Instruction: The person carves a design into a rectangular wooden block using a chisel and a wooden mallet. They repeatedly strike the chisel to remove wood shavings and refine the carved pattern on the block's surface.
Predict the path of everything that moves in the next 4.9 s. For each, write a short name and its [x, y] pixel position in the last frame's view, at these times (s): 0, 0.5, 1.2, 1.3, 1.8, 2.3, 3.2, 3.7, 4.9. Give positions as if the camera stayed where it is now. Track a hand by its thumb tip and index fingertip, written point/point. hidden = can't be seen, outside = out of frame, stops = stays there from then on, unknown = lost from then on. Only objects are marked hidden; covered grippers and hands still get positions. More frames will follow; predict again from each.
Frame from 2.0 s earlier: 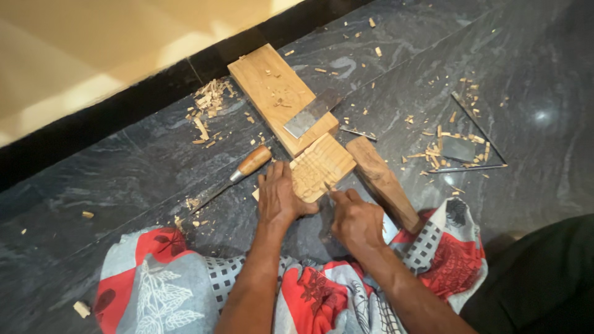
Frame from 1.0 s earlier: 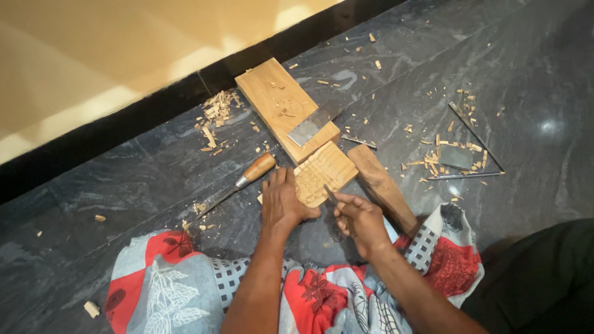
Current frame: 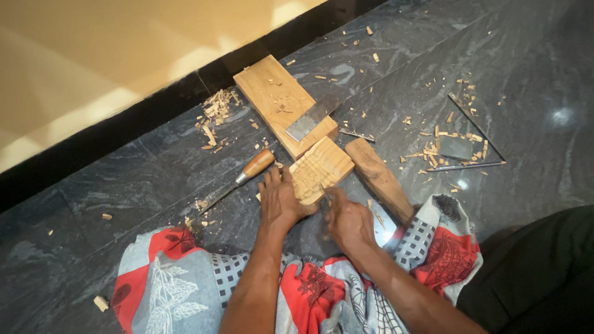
thin metal carving chisel: [326, 191] [324, 186] [325, 188] [331, 194] [327, 191] [331, 189] [349, 185] [334, 199] [322, 192]
left hand: [313, 208]/[285, 166] [314, 209]/[287, 167] [320, 202]/[292, 178] [322, 201]/[291, 177] [321, 206]/[289, 174] [319, 207]/[291, 175] [317, 208]/[287, 174] [310, 204]/[282, 167] [308, 205]/[284, 169]
right hand: [335, 214]/[329, 190] [333, 199]/[328, 188] [329, 195]/[328, 180] [337, 194]/[339, 179] [335, 202]/[330, 190] [344, 198]/[333, 187] [354, 189]/[350, 175] [343, 208]/[338, 194] [331, 202]/[322, 191]

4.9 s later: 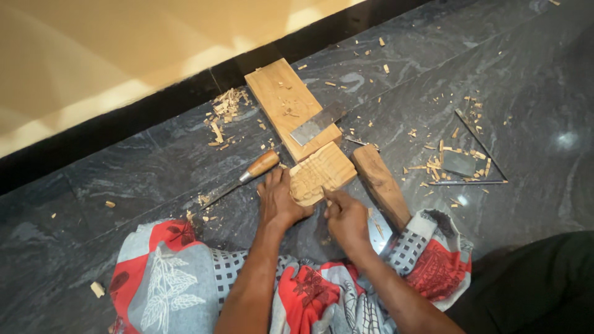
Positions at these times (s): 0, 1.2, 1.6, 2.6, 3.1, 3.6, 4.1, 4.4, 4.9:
carved wooden block: [310, 178] [313, 180] [312, 181] [311, 179] [310, 181] [310, 186] [313, 183] [305, 174] [326, 188]
thin metal carving chisel: [326, 195] [332, 200] [331, 198] [339, 192] [376, 182] [406, 183] [404, 179] [412, 169] [429, 163]
wooden-handled chisel: [241, 180] [241, 180] [241, 180] [241, 180] [241, 180] [241, 180] [241, 173] [225, 180] [217, 162]
left hand: [311, 206]/[291, 170] [312, 211]/[285, 172] [311, 212]/[285, 175] [310, 211]/[284, 175] [306, 212]/[283, 170] [316, 217]/[302, 184] [297, 221]/[269, 174] [301, 210]/[291, 145] [344, 170]/[338, 148]
right hand: [334, 205]/[326, 194] [342, 212]/[337, 198] [340, 213]/[333, 198] [346, 200]/[343, 187] [378, 185]/[376, 172] [414, 195]/[408, 181] [413, 192]/[408, 180] [421, 183]/[416, 171] [433, 177]/[431, 167]

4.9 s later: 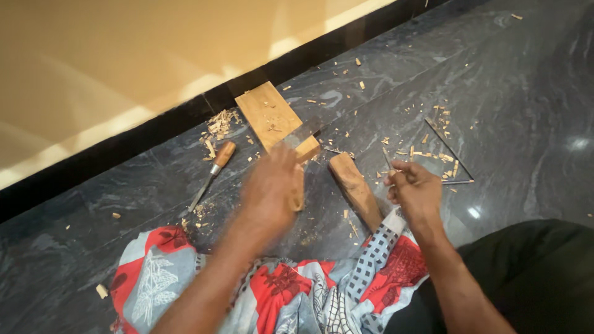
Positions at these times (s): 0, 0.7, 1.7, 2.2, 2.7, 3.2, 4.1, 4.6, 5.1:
carved wooden block: [286, 184] [298, 184] [280, 188] [281, 190] stops
thin metal carving chisel: [389, 161] [350, 179] [327, 195] stops
left hand: [301, 168]/[295, 148] [255, 188]/[255, 163] [249, 166]/[254, 153] stops
right hand: [392, 173]/[392, 165] [347, 192]/[348, 190] [329, 211]/[327, 211] [328, 211]/[324, 211] [326, 209]/[326, 210] stops

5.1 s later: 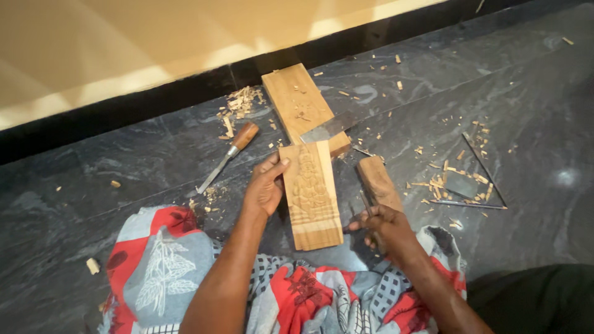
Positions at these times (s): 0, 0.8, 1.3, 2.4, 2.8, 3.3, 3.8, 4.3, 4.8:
carved wooden block: [311, 195] [326, 218] stops
thin metal carving chisel: [367, 205] [365, 196] [343, 212] [405, 184] [401, 183] [399, 183] stops
left hand: [288, 162]/[293, 150] [300, 185]/[293, 184] [336, 196]/[338, 190] [289, 179]/[287, 187] [299, 189]/[292, 194] [300, 184]/[296, 197] [306, 184]/[293, 185] [312, 194]/[294, 167] [296, 180]/[291, 168]
right hand: [364, 218]/[364, 219] [367, 208]/[357, 214] [350, 217]/[342, 226] [409, 195]/[410, 182] [408, 193]/[408, 179] [408, 188]/[407, 183] stops

